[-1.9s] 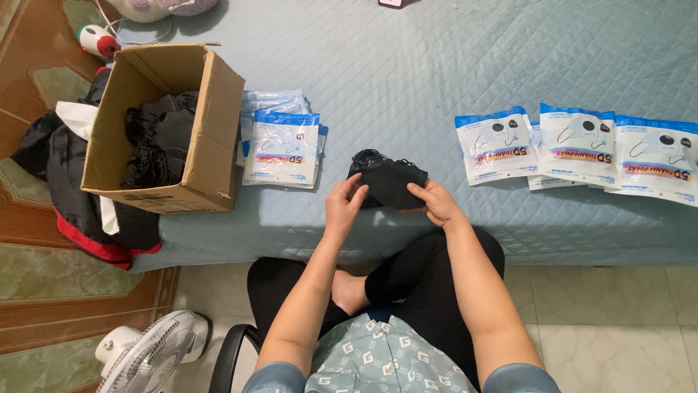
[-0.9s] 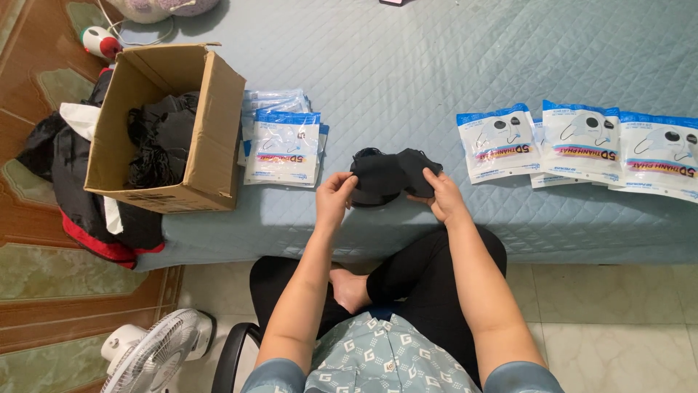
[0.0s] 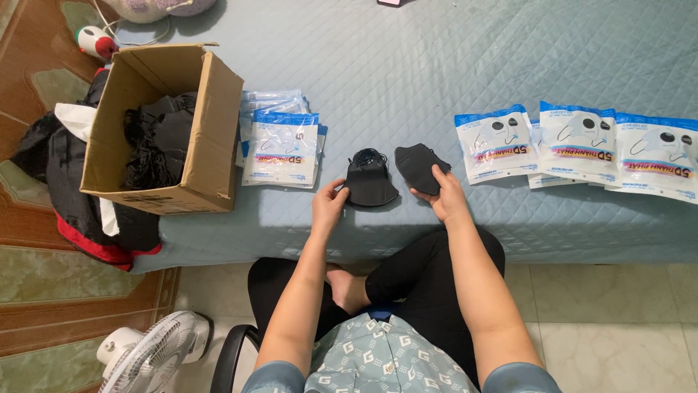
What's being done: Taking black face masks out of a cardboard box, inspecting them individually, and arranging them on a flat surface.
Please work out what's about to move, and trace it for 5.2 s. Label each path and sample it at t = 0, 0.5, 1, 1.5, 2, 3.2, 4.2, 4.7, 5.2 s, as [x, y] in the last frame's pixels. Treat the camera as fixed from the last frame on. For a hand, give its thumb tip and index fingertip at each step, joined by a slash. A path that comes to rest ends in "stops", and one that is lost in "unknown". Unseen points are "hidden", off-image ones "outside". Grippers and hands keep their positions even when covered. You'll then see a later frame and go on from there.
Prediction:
handful of black face masks: [421, 168] [419, 168] [417, 170] [403, 179] [399, 182] [409, 175] [397, 183] [397, 183] [407, 175]
left hand: [347, 191]/[344, 182] [382, 194]/[377, 169] [377, 199]/[364, 170] [375, 210]/[362, 177] [374, 208]/[365, 179] [375, 208]/[365, 179] [382, 194]/[367, 172] [373, 193]/[370, 189] [359, 181]/[358, 178]
right hand: [436, 164]/[432, 163] [436, 165]/[432, 164] [435, 164]/[428, 163] [419, 173]/[410, 169] [414, 176]/[404, 173] [431, 167]/[418, 170] [414, 174]/[407, 182] [412, 176]/[405, 182] [421, 169]/[414, 168]

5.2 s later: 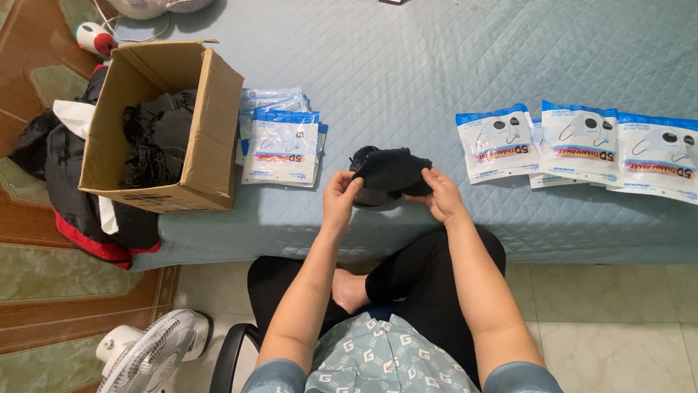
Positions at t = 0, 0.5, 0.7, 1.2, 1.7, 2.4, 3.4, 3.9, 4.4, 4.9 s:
handful of black face masks: [409, 175] [423, 162] [422, 162] [421, 165] [420, 165] [419, 167] [416, 168] [415, 168] [411, 170] [398, 179]
left hand: [360, 180]/[359, 177] [348, 192]/[347, 178] [348, 192]/[347, 178] [347, 193]/[347, 180] [346, 191]/[347, 182] [345, 191]/[347, 183] [338, 193]/[339, 184] [375, 209]/[370, 183] [374, 207]/[369, 184] [381, 192]/[366, 167]
right hand: [423, 168]/[416, 168] [445, 161]/[440, 162] [444, 161]/[440, 163] [444, 163]/[441, 167] [442, 164]/[439, 167] [440, 166]/[436, 166] [446, 163]/[433, 165] [442, 165]/[431, 163] [437, 166]/[428, 167] [420, 174]/[413, 171]

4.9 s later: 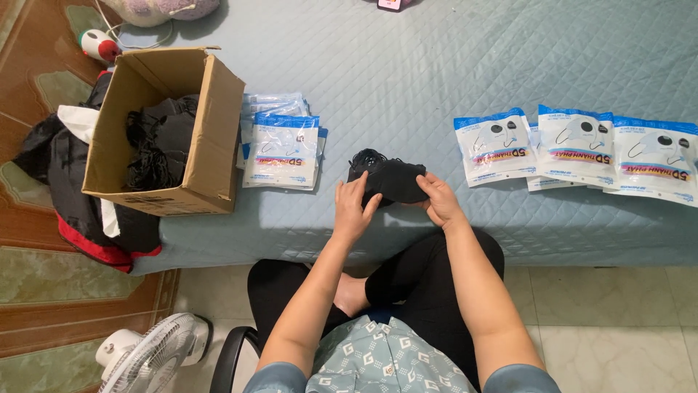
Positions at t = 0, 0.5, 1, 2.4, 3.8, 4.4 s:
handful of black face masks: [397, 181] [398, 183] [402, 178] [414, 169] [394, 190] [421, 169]
single black face mask: hidden hidden hidden hidden [383, 190] [371, 167]
left hand: [381, 194]/[365, 170] [380, 193]/[372, 189] [366, 188]/[366, 185] [343, 193]/[343, 186] [367, 194]/[365, 193] [347, 181]/[346, 172]
right hand: [419, 175]/[412, 173] [415, 177]/[409, 174] [421, 172]/[415, 169] [438, 166]/[432, 165] [409, 183]/[405, 178] [438, 167]/[433, 165]

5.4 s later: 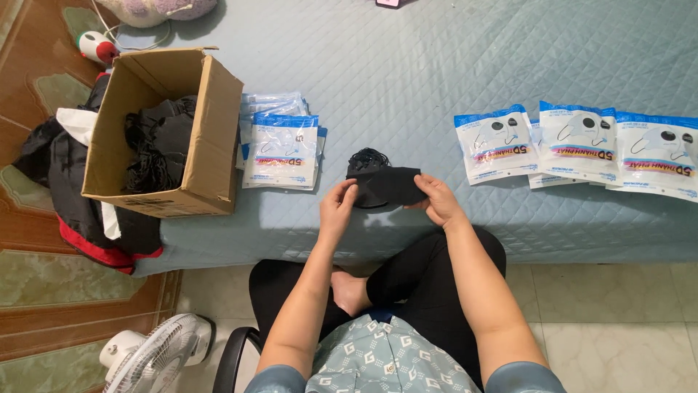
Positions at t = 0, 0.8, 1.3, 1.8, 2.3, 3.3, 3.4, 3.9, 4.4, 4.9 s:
stack of black face masks: [369, 169] [372, 181] [372, 183] [380, 184] [373, 208] [317, 216] [313, 218] [317, 212] [314, 210] [323, 249]
white and blue mask pouch: [281, 152] [281, 152] [281, 152] [281, 152] [281, 152] [281, 152] [281, 152] [290, 143] [344, 138] [378, 185]
left hand: [354, 189]/[355, 182] [348, 194]/[344, 175] [367, 201]/[351, 189] [375, 204]/[354, 169] [365, 198]/[347, 169] [357, 207]/[349, 193] [359, 207]/[350, 193] [358, 205]/[349, 192] [359, 206]/[350, 189] [362, 228]/[357, 207]
right hand: [417, 175]/[413, 179] [402, 180]/[397, 177] [391, 197]/[393, 182] [384, 200]/[398, 196] [386, 205]/[386, 205] [334, 177]/[333, 164] [318, 177]/[317, 162] [309, 174]/[305, 168] [366, 155]/[367, 156] [381, 214]/[380, 213]

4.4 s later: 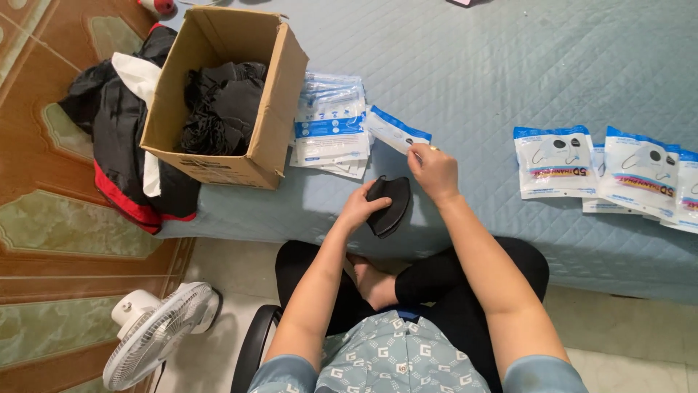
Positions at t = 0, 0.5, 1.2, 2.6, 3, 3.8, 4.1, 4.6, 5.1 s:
stack of black face masks: [389, 204] [397, 231] [391, 241] hidden hidden hidden hidden hidden hidden
white and blue mask pouch: [397, 131] [428, 185] [436, 205] [412, 203] [413, 203] [438, 209] [534, 188] outside outside
left hand: [394, 202]/[385, 184] [398, 226]/[394, 204] [387, 210]/[380, 208] [370, 223]/[373, 218] [373, 206]/[368, 207] [406, 233]/[403, 231] [390, 230]/[391, 226] [370, 234]/[373, 230] [371, 239]/[374, 236]
right hand: [411, 152]/[412, 153] [418, 215]/[418, 213] [411, 230]/[412, 233] [402, 230]/[404, 229] [403, 231]/[405, 229] [439, 221]/[440, 226] [527, 203]/[529, 211] [684, 209]/[691, 204] [678, 244]/[678, 240]

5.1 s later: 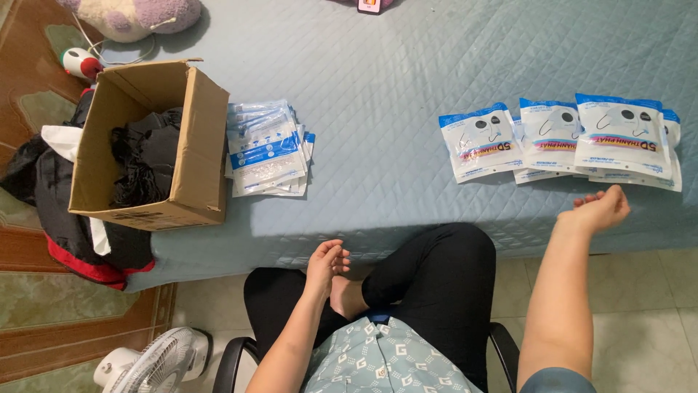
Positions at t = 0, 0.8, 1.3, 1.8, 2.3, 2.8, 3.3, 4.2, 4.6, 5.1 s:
left hand: [336, 246]/[340, 242] [370, 278]/[368, 280] [366, 275]/[361, 282] [364, 274]/[361, 281] [365, 274]/[361, 280] [364, 274]/[362, 279] [364, 274]/[361, 278] [237, 217]/[240, 209] [144, 176]/[142, 151] [171, 200]/[182, 165]
right hand: [619, 190]/[620, 187] [403, 170]/[399, 171] [406, 174]/[400, 171] [406, 174]/[400, 171] [407, 174]/[400, 171] [406, 175]/[400, 170] [406, 174]/[399, 170] [359, 206]/[357, 191] stops

